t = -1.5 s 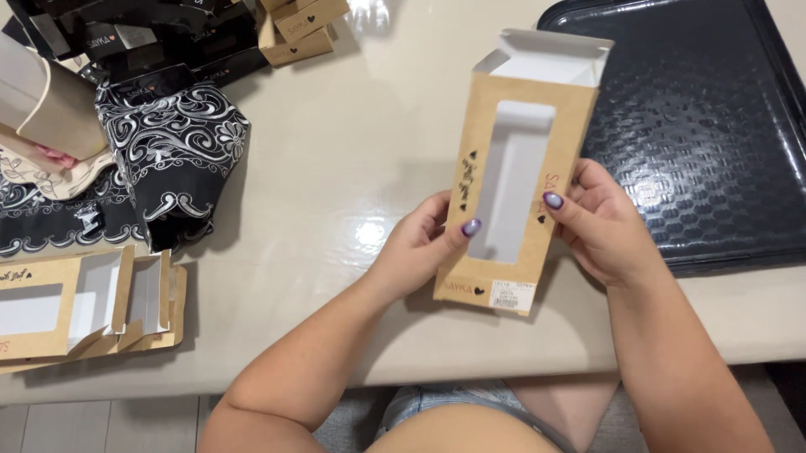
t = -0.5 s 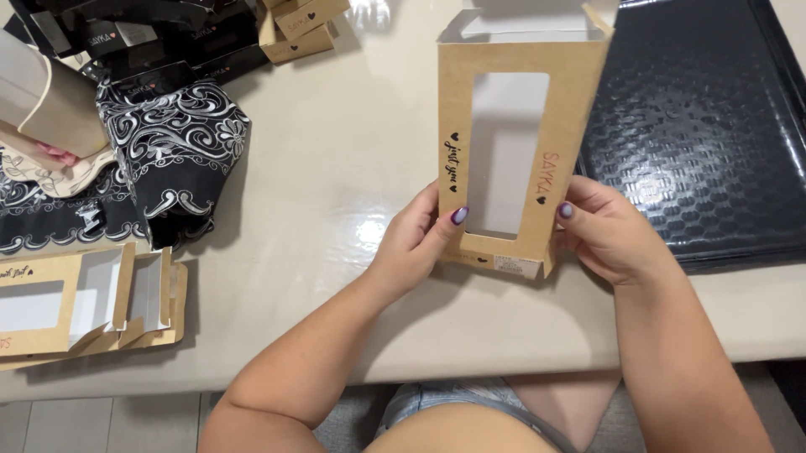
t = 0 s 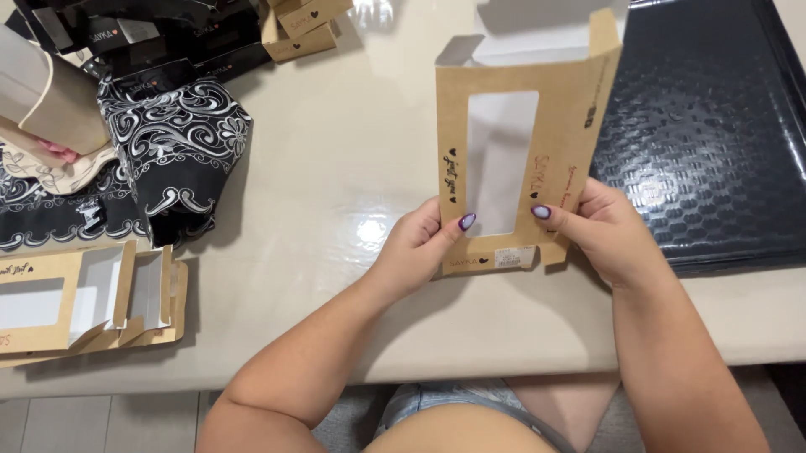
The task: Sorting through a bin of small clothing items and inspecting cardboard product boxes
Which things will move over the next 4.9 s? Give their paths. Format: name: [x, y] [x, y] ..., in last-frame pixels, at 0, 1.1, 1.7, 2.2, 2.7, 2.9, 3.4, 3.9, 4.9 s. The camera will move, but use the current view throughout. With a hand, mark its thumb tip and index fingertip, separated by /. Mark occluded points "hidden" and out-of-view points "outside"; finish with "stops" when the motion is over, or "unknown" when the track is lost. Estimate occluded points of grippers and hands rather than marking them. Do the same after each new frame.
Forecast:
tan cardboard window box: [519, 157] [494, 183] [223, 147] outside outside stops
tan cardboard window box: hidden hidden hidden hidden hidden hidden outside [491, 164] [502, 189]
left hand: [465, 220]/[474, 206] [460, 209]/[461, 211] [166, 211]/[149, 200] outside [142, 125]/[98, 115] outside outside [459, 199]/[455, 222] [428, 228]/[433, 226]
right hand: [526, 208]/[528, 188] [519, 215]/[520, 188] [559, 172]/[540, 170] [536, 170]/[530, 174] [530, 191]/[531, 188] [521, 208]/[521, 202] [506, 220]/[513, 218] [622, 160]/[536, 150] [579, 174]/[581, 161]

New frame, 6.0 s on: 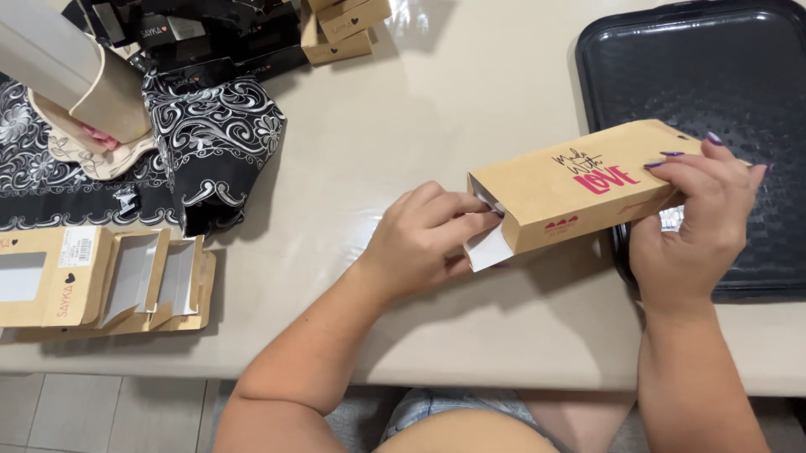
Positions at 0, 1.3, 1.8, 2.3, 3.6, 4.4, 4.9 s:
tan cardboard window box: [579, 186] [584, 212] [508, 177] [472, 189] [147, 167] stops
tan cardboard window box: outside outside outside outside outside outside [552, 211]
left hand: [461, 232]/[488, 221] [483, 228]/[502, 223] [423, 178]/[404, 125] [490, 261]/[521, 244] [407, 108]/[408, 89] outside [529, 216]/[479, 117]
right hand: [665, 204]/[653, 174] [611, 229]/[588, 232] unknown

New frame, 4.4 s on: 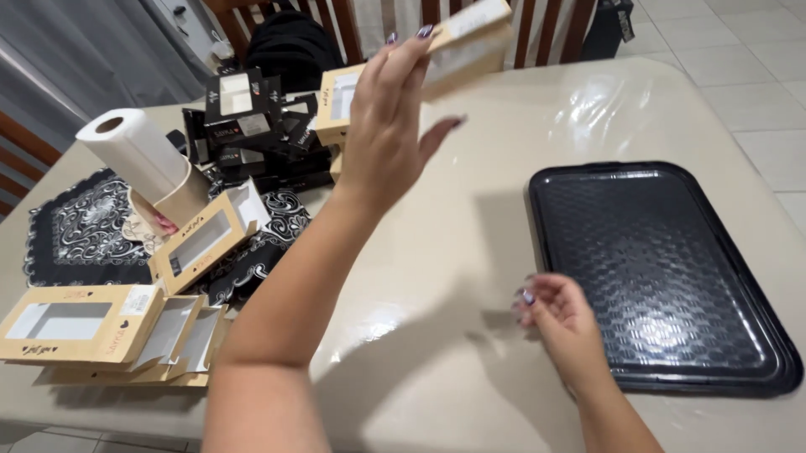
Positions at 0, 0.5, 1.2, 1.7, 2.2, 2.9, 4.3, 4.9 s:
tan cardboard window box: [460, 50] [489, 288] [549, 332] [547, 350] [556, 319] [520, 265] [176, 245] [174, 272]
left hand: [461, 117]/[423, 49] [468, 282]/[435, 217] [481, 354]/[475, 320] [483, 362]/[484, 325] [477, 335]/[443, 318] [473, 314]/[482, 307] [206, 247]/[256, 214] [327, 125]/[317, 138]
right hand: [531, 298]/[531, 282] [530, 342]/[532, 296] [551, 372]/[540, 313] [547, 369]/[531, 322] [547, 339]/[544, 297] [545, 307]/[547, 275] [535, 296]/[524, 300] [526, 301]/[516, 302]

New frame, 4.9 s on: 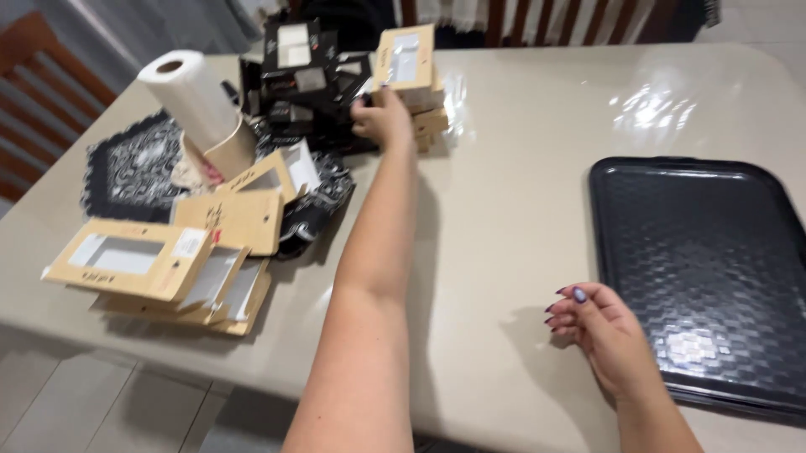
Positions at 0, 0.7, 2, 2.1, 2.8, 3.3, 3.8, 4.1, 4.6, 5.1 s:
tan cardboard window box: [405, 60] [480, 84] [643, 279] [639, 277] [600, 263] [597, 264] [568, 246] [573, 244] [590, 242] [559, 260]
left hand: [387, 89]/[374, 103] [432, 131]/[435, 143] [518, 315]/[506, 288] [518, 310]/[500, 285] [517, 292]/[519, 264] [522, 307]/[527, 277] [521, 302]/[525, 276] [520, 296]/[525, 276] [515, 285]/[532, 276] [524, 295]/[527, 289]
right hand: [578, 295]/[566, 295] [578, 298]/[569, 283] [607, 325]/[616, 287] [603, 324]/[609, 294] [601, 313]/[614, 285] [618, 303]/[617, 279] [589, 310]/[591, 271] [583, 307]/[586, 275] [594, 299]/[591, 275] [564, 301]/[578, 284]

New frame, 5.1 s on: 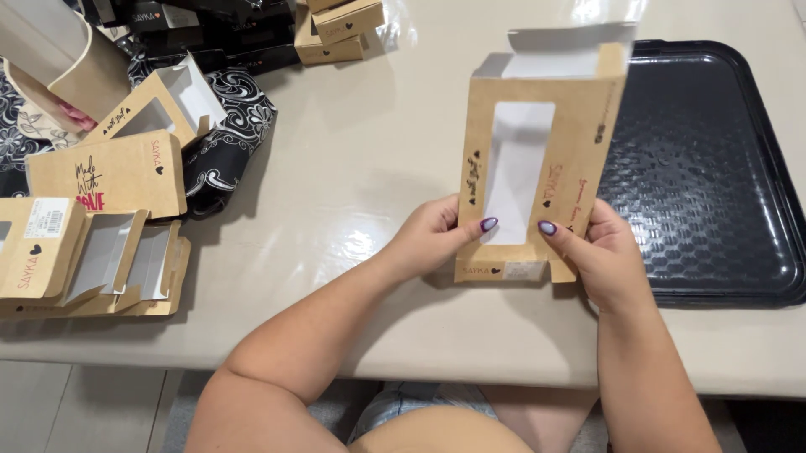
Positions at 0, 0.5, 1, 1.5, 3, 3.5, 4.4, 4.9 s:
tan cardboard window box: [531, 174] [533, 233] [314, 61] [79, 101] stops
tan cardboard window box: hidden hidden hidden hidden [565, 167] [611, 175] [603, 183] [609, 175]
left hand: [496, 219]/[497, 212] [488, 227]/[483, 233] [302, 108]/[310, 116] [208, 101]/[219, 91] [494, 235]/[518, 172] [471, 222]/[470, 184] [474, 230]/[458, 203] [456, 212]/[451, 201]
right hand: [540, 220]/[552, 199] [557, 221]/[547, 209] [606, 197]/[586, 196] [594, 191]/[569, 200] [584, 196]/[562, 181] [592, 205]/[600, 166] [580, 225]/[578, 216] [602, 198]/[606, 172]

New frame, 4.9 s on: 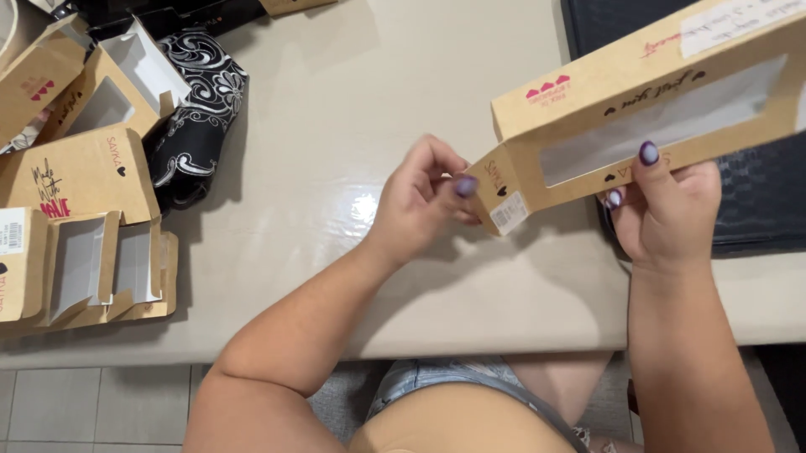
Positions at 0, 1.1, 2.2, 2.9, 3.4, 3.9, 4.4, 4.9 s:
tan cardboard window box: [649, 120] [544, 220] [84, 66] [30, 158] stops
tan cardboard window box: outside outside outside outside outside [615, 85] [634, 134] [612, 130]
left hand: [468, 186]/[460, 170] [492, 205]/[491, 214] [39, 126]/[83, 124] [339, 36]/[327, 21] outside [512, 202]/[532, 99] [470, 224]/[471, 160] [483, 223]/[480, 152]
right hand: [641, 150]/[643, 115] [599, 164]/[582, 170] [606, 149]/[584, 158] [562, 167]/[558, 171] [537, 192]/[537, 186] [588, 162]/[572, 133] [587, 197]/[588, 167] [592, 191]/[594, 140]

